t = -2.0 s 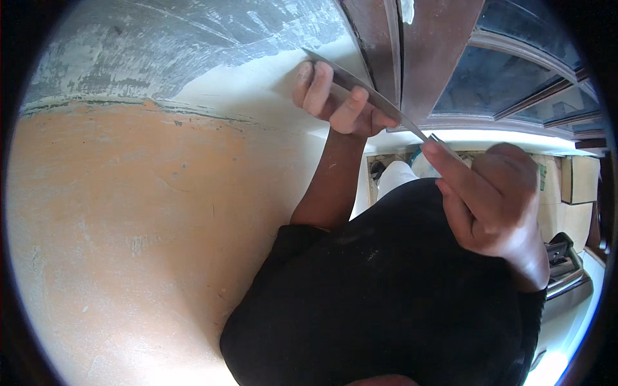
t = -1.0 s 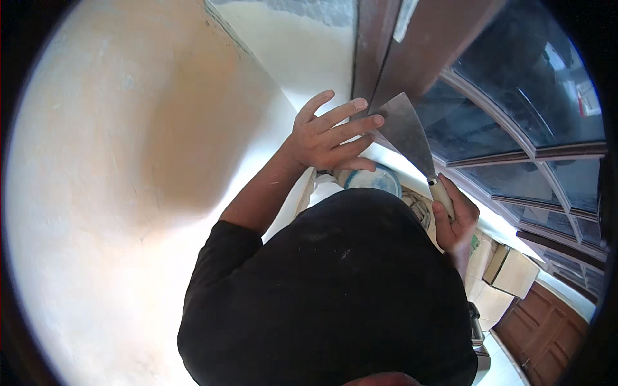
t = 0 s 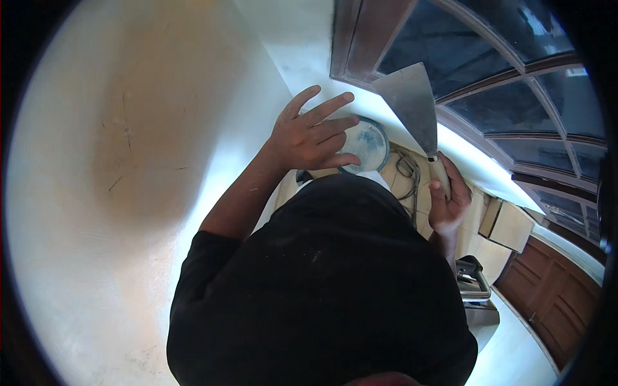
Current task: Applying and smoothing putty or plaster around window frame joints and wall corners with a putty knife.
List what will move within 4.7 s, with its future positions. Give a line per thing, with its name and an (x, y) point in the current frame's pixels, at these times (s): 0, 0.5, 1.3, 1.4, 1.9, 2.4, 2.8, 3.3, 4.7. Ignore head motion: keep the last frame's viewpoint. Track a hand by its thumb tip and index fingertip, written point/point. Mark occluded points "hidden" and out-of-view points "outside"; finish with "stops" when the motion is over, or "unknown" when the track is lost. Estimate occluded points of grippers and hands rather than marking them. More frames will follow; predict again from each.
putty knife with pale wooden handle: (424, 129) (399, 147) (449, 143) (446, 150) (460, 144) (473, 158) (470, 144) (475, 131) (445, 131)
left hand: (359, 156)/(332, 140) (340, 168)/(334, 149) (413, 175)/(425, 153) (423, 168)/(432, 149) (421, 172)/(425, 152) (442, 180)/(438, 171) (443, 179)/(437, 174) (423, 179)/(419, 180) (387, 151)/(394, 129)
right hand: (433, 179)/(440, 155) (415, 197)/(421, 169) (470, 171)/(465, 154) (471, 173)/(465, 155) (479, 174)/(477, 156) (491, 170)/(494, 154) (498, 163)/(498, 147) (500, 141)/(496, 128) (474, 131)/(468, 123)

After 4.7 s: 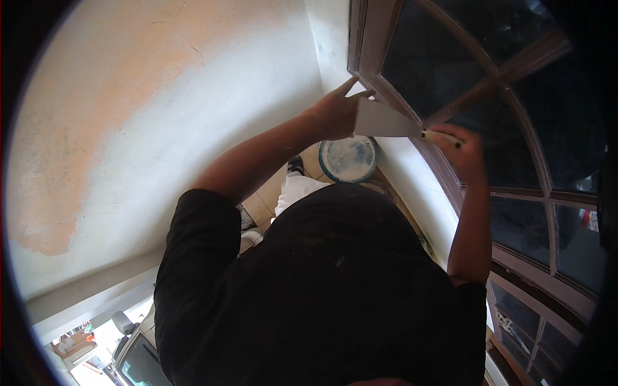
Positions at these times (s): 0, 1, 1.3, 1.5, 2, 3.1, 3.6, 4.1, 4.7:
putty knife with pale wooden handle: (402, 126) (413, 158) (391, 155) (376, 155) (341, 118) (324, 70) (323, 67) (313, 90) outside
left hand: (348, 134)/(365, 119) (379, 107)/(378, 105) (371, 115)/(368, 119) (355, 123)/(353, 127) (317, 83)/(325, 92) (319, 52)/(320, 42) (319, 49)/(317, 46) (308, 66)/(307, 63) outside
right hand: (434, 140)/(432, 132) (440, 182)/(439, 171) (413, 184)/(415, 168) (396, 183)/(399, 167) (358, 145)/(362, 126) (327, 94)/(338, 83) (326, 85)/(335, 77) (323, 118)/(325, 105) (350, 16)/outside

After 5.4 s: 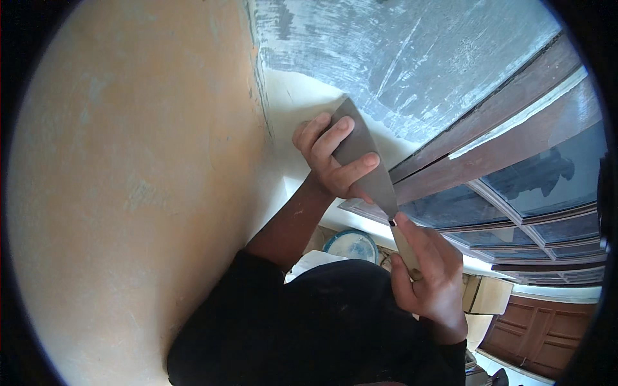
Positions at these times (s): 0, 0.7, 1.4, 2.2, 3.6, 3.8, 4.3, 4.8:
putty knife with pale wooden handle: (380, 188) (379, 185) (373, 184) (371, 187) (362, 183) (363, 186) (359, 182) (354, 172)
left hand: (372, 207)/(379, 158) (372, 194)/(378, 147) (367, 187)/(370, 145) (362, 172)/(365, 145) (355, 164)/(352, 138) (355, 170)/(353, 138) (347, 171)/(345, 134) (344, 169)/(342, 131)
right hand: (401, 253)/(402, 212) (394, 248)/(397, 208) (395, 255)/(391, 216) (390, 256)/(389, 217) (385, 250)/(382, 211) (386, 251)/(382, 212) (383, 250)/(379, 213) (381, 246)/(375, 207)

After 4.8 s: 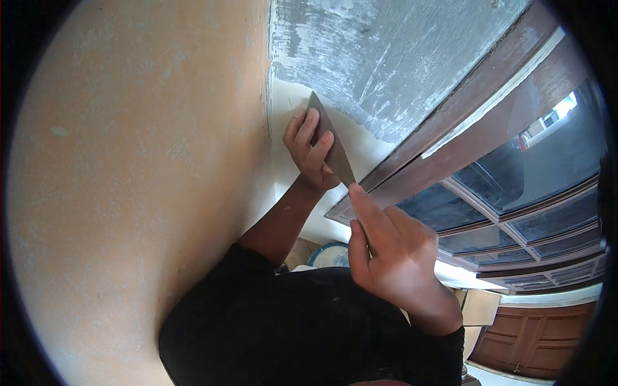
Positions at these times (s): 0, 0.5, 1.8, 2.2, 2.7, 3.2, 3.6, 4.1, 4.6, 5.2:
putty knife with pale wooden handle: (343, 168) (338, 172) (337, 172) (348, 181) (341, 174) (356, 189) (348, 180) (347, 178) (352, 185) (347, 184)
left hand: (334, 168)/(333, 136) (325, 163)/(321, 130) (326, 163)/(324, 132) (335, 170)/(339, 143) (339, 160)/(329, 138) (347, 171)/(346, 153) (337, 171)/(342, 146) (348, 164)/(338, 147) (344, 169)/(343, 151) (343, 167)/(340, 150)
right hand: (366, 232)/(361, 194) (360, 229)/(353, 191) (361, 230)/(355, 193) (369, 241)/(364, 202) (364, 233)/(358, 194) (374, 247)/(369, 209) (370, 240)/(366, 203) (368, 240)/(365, 203) (372, 245)/(370, 208) (369, 245)/(365, 207)

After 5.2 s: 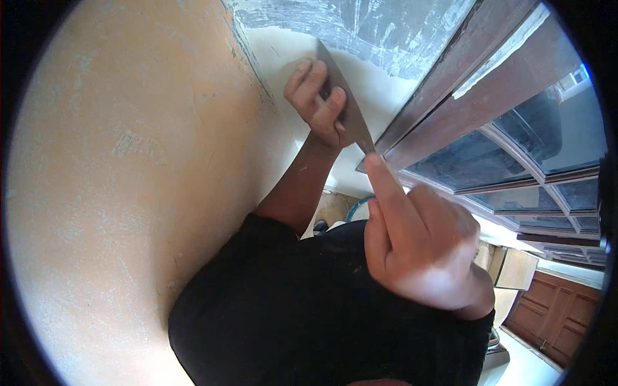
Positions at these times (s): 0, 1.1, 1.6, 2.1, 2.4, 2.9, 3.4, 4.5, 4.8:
putty knife with pale wooden handle: (360, 133) (431, 214) (443, 203) (434, 230) (406, 230) (382, 222) (402, 224) (422, 211) (416, 205)
left hand: (358, 114)/(348, 94) (368, 122)/(330, 63) (401, 158)/(400, 119) (380, 215)/(375, 202) (375, 215)/(369, 213) (350, 183)/(357, 199) (362, 200)/(365, 185) (394, 189)/(383, 183) (376, 186)/(374, 177)
right hand: (392, 207)/(382, 161) (438, 260)/(444, 243) (459, 245)/(461, 226) (462, 243)/(458, 224) (437, 240)/(431, 220) (409, 249)/(407, 223) (428, 246)/(403, 239) (441, 220)/(433, 213) (445, 222)/(436, 214)

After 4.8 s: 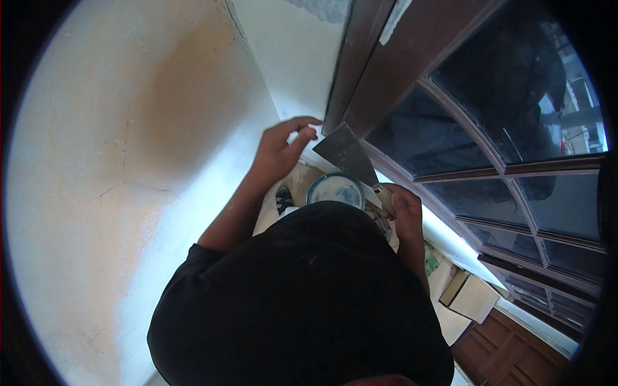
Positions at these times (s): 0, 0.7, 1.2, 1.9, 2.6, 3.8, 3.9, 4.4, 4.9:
putty knife with pale wooden handle: (362, 170) (350, 162) (362, 174) (358, 111) (371, 108) (372, 114) (368, 112) stops
left hand: (314, 129)/(319, 125) (320, 123)/(335, 97) (335, 135)/(337, 119) (349, 119)/(342, 71) (364, 127)/(375, 78) (358, 119)/(377, 84) (357, 119)/(378, 84) (354, 117)/(375, 83) (354, 113)/(375, 84)
right hand: (389, 194)/(382, 185) (369, 201)/(377, 174) (387, 208)/(385, 181) (380, 160)/(384, 132) (380, 168)/(383, 130) (376, 168)/(377, 131) (376, 168)/(376, 131) stops

